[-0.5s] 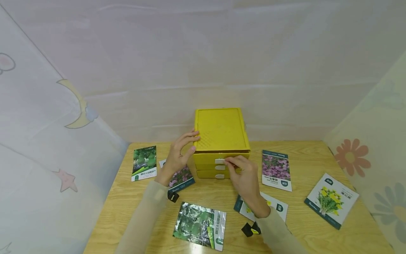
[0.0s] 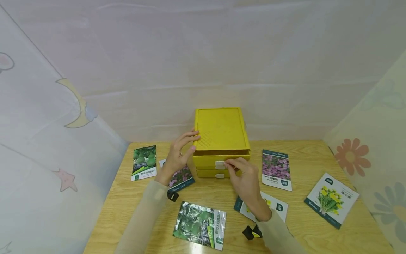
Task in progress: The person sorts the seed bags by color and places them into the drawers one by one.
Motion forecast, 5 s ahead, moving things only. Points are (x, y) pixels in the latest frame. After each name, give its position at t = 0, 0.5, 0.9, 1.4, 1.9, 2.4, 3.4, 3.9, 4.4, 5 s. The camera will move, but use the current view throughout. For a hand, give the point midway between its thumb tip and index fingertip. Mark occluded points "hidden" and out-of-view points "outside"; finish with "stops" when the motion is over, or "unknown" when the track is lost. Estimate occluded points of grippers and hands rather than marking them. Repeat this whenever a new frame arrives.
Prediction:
yellow top drawer with white handle: (221, 160) (221, 161) (222, 162) (222, 163) (222, 165) (222, 166) (223, 170) (223, 172) stops
right hand: (229, 165) (230, 167) (230, 169) (230, 172) (230, 176) (230, 180) (232, 189) (233, 195) (233, 199) (232, 201)

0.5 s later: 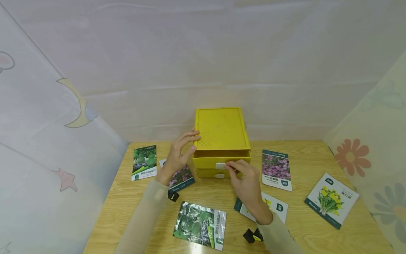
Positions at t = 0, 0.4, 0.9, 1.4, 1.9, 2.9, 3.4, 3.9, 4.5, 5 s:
yellow top drawer with white handle: (221, 161) (222, 162) (222, 163) (222, 165) (222, 166) (223, 170) (223, 172) stops
right hand: (230, 167) (230, 169) (230, 172) (230, 176) (231, 180) (233, 189) (233, 195) (233, 199) stops

